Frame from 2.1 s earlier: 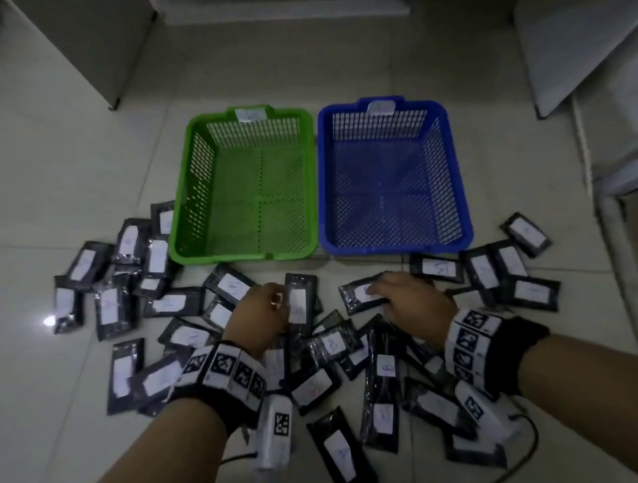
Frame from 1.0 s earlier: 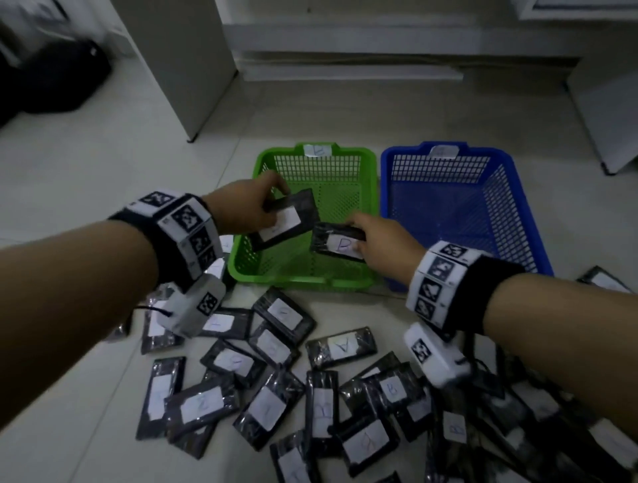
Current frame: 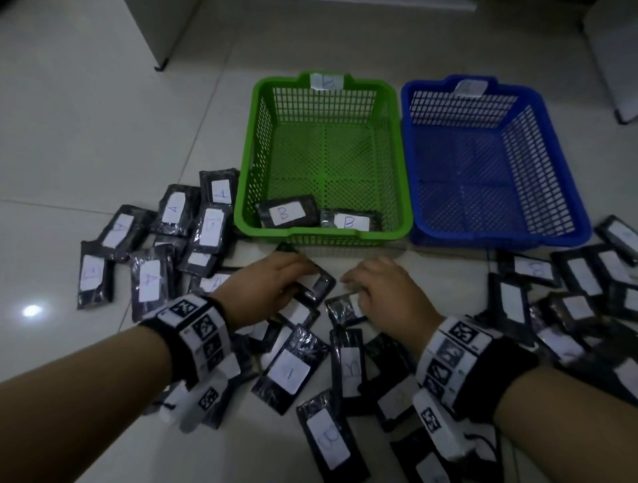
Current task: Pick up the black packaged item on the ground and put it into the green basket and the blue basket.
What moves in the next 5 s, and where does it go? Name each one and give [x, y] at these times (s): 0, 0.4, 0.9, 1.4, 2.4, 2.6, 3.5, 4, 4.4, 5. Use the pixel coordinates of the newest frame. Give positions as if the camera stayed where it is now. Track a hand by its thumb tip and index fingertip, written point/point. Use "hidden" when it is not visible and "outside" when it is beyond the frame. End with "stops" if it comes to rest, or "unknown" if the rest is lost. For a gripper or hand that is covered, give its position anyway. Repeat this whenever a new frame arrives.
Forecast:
black packet with white label B: [311, 280] [305, 286] [348, 191] [359, 221] [364, 223] [364, 223] hidden hidden hidden hidden
black packet with white label A: [345, 308] [354, 305] [454, 182] hidden hidden hidden hidden hidden hidden hidden
black packet with white label B: [424, 343] [424, 343] [424, 343] [424, 343] [408, 300] [405, 255] [307, 219] [307, 219] [307, 219] hidden
black packet with white label B: hidden hidden hidden hidden [462, 268] [474, 222] [360, 222] [360, 222] [360, 222] hidden
black packet with white label: [296, 312] [296, 312] [296, 312] [296, 312] [296, 312] [296, 312] [296, 312] [291, 309] [286, 194] [299, 211]
black packet with white label B: [349, 367] [349, 367] [349, 367] [349, 367] [349, 367] [349, 367] [349, 367] [348, 366] [355, 195] [347, 213]
left hand: [298, 289]/[315, 271] [292, 289]/[306, 259] [331, 180]/[335, 172] [343, 205]/[346, 204] [412, 318]/[394, 305] [397, 266]/[395, 258] [296, 311]/[311, 293] [284, 320]/[292, 296] [274, 210]/[280, 181] [278, 210]/[290, 204]
right hand: [362, 292]/[342, 280] [368, 308]/[365, 294] [483, 193]/[476, 171] [473, 221]/[452, 210] [462, 282]/[469, 274] [476, 237]/[486, 231] [364, 277]/[349, 266] [347, 365]/[348, 334] [373, 188]/[376, 172] [368, 221]/[362, 204]

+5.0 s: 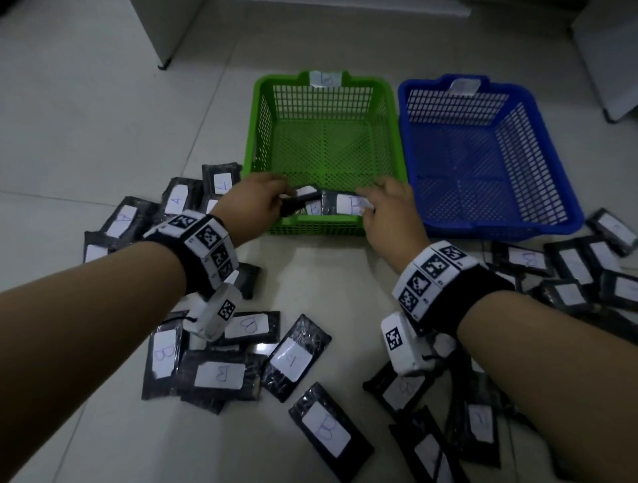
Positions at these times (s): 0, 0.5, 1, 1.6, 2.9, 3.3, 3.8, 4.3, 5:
black packet with white label B: [247, 326] [248, 325] [260, 272] [367, 191] hidden hidden hidden hidden hidden
black packet with white label A: [294, 357] [289, 359] [306, 294] [474, 190] [483, 213] [483, 213] hidden hidden hidden
black packet with white label B: [505, 293] [505, 293] [505, 293] hidden [510, 293] [509, 299] [474, 212] [379, 180] [405, 193]
black packet with white label A: [566, 295] hidden hidden hidden [572, 302] [563, 268] [510, 198] [449, 208] [468, 210]
left hand: [278, 200]/[290, 194] [240, 349]/[250, 307] [255, 301]/[264, 253] [354, 213]/[362, 191] [502, 309]/[484, 291] [503, 311]/[491, 289] [445, 222]/[464, 201] [360, 187]/[351, 170] [492, 273]/[494, 258]
right hand: [366, 210]/[360, 194] [299, 342]/[286, 311] [327, 288]/[324, 278] [507, 190]/[522, 177] [560, 314]/[556, 290] [569, 264]/[552, 250] [531, 192]/[512, 177] [471, 207]/[451, 197] [548, 269]/[533, 263]

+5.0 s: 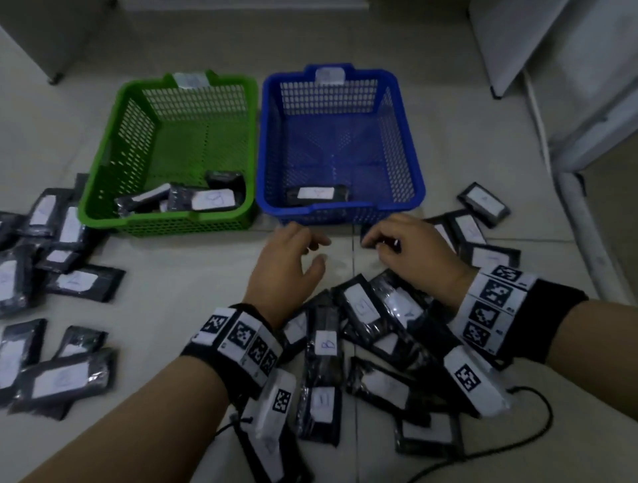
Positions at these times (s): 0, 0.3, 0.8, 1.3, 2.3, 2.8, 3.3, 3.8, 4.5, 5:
black packet with white label B: [363, 307] [363, 311] [345, 291] [216, 177] [231, 168] [231, 168] [231, 168] [231, 168] hidden hidden
black packet with white label A: [399, 301] [393, 298] [391, 260] [311, 183] [316, 192] [316, 192] [316, 192] [316, 192] hidden hidden
black packet with white label B: [388, 237] [388, 237] [388, 237] [388, 237] [388, 237] [401, 240] [394, 251] [350, 226] [200, 172] [215, 175]
black packet with white label A: [439, 235] [439, 235] hidden hidden hidden [443, 241] [431, 243] [394, 252] [313, 183] [310, 189]
left hand: [317, 253]/[319, 238] [368, 329]/[349, 273] [343, 275]/[338, 267] [196, 181]/[182, 163] [286, 212]/[289, 202] [380, 257]/[391, 228] [388, 264]/[389, 243] [347, 240]/[338, 221] [189, 189]/[173, 164] [194, 198]/[188, 171]
right hand: [377, 244]/[360, 239] [397, 320]/[381, 264] [392, 245]/[393, 226] [327, 177]/[325, 158] [397, 207]/[378, 207] [440, 255]/[448, 227] [425, 269]/[444, 233] [401, 257]/[396, 241] [330, 174]/[322, 167] [335, 191]/[324, 182]

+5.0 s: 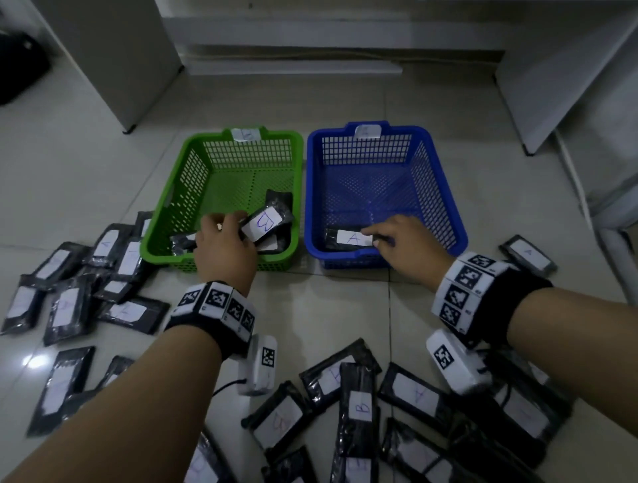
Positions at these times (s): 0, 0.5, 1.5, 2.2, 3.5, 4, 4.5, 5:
black packet with white label B: [264, 221] [279, 232] [264, 234] hidden hidden hidden hidden hidden
black packet with white label B: [334, 374] [334, 374] [335, 328] [269, 227] [266, 219] [266, 219] [266, 219] hidden
black packet with white label A: [416, 394] [416, 394] [397, 321] [353, 233] [342, 239] [349, 239] stops
black packet with red-lettered label: [277, 421] [277, 421] [277, 421] [277, 421] [277, 421] [277, 421] [280, 407] [169, 235]
long black packet with white label B: [359, 404] [359, 404] [359, 404] [359, 404] [359, 404] [359, 404] [355, 395] [262, 246]
left hand: [245, 241]/[241, 216] [286, 252]/[283, 225] [323, 321]/[319, 317] [251, 233]/[257, 227] [264, 263]/[261, 244] [281, 311]/[286, 286] [294, 413]/[280, 384] [177, 240]/[179, 212]
right hand: [375, 241]/[364, 231] [419, 278]/[399, 254] [393, 321]/[402, 316] [372, 228]/[356, 217] [349, 260]/[339, 250] [349, 370]/[327, 354] [359, 404]/[342, 381] [270, 243]/[270, 232]

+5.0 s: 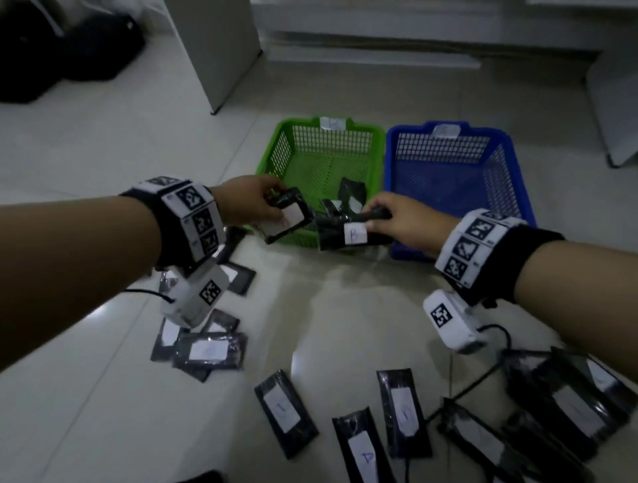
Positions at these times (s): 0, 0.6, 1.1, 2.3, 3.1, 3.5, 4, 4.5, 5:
black packet with red-lettered label: [285, 215] [273, 209] [267, 209] [267, 209] hidden hidden hidden hidden hidden
long black packet with white label B: [353, 232] [322, 221] stops
black packet with white label B: [169, 336] [169, 336] [169, 336] [232, 219] [305, 197] [297, 201] hidden hidden hidden
black packet with white label A: [234, 277] [234, 277] [234, 277] [305, 230] [434, 221] [438, 214] stops
black packet with white label A: hidden hidden hidden hidden hidden hidden [530, 362] [525, 363] [512, 298]
large black packet with white label A: [570, 406] [570, 406] [570, 406] [570, 406] [570, 406] [570, 406] [570, 406] [573, 401] [589, 324]
left hand: [288, 220]/[287, 196] [265, 209]/[272, 197] [195, 257]/[199, 252] [234, 224]/[239, 198] [310, 206]/[313, 189] [346, 231]/[357, 224] [471, 312]/[488, 302] [518, 371]/[517, 349] [497, 298]/[496, 295]
right hand: [365, 231]/[364, 222] [339, 219]/[339, 207] [264, 265]/[254, 261] [312, 229]/[308, 211] [425, 231]/[436, 215] [442, 263]/[430, 251] [571, 379]/[562, 329] [559, 410]/[579, 367] [601, 314]/[592, 317]

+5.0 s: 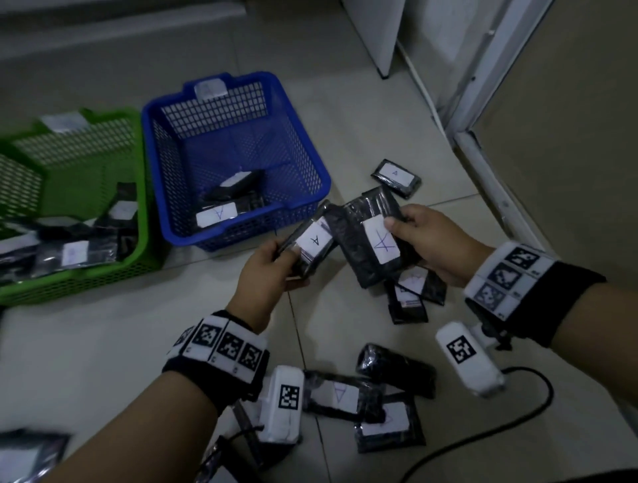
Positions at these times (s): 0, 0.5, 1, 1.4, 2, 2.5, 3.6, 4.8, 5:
black packet with white label A: [312, 242] [217, 176] [218, 184] stops
large black packet with white label A: [373, 237] [303, 153] [274, 180] [271, 183] [285, 187] [285, 187] hidden hidden hidden
black packet with white label B: [406, 302] [406, 302] [406, 302] [406, 302] [408, 302] [370, 282] [114, 229] [117, 188] [117, 188]
black packet with white label A: [419, 282] [419, 282] [419, 282] [419, 282] [413, 278] [402, 260] [265, 183] [276, 189] [276, 189]
left hand: [298, 249]/[302, 244] [191, 179]/[181, 171] [202, 208]/[197, 191] [221, 213]/[219, 198] [405, 305]/[387, 255] [358, 267]/[358, 265] [79, 220]/[53, 218] [339, 232]/[352, 222] [374, 233]/[385, 213]
right hand: [383, 221]/[381, 227] [323, 160]/[315, 148] [296, 174]/[299, 164] [295, 186]/[286, 187] [422, 299]/[428, 268] [410, 264]/[403, 262] [266, 193]/[269, 198] [409, 244]/[416, 209] [421, 253]/[424, 230]

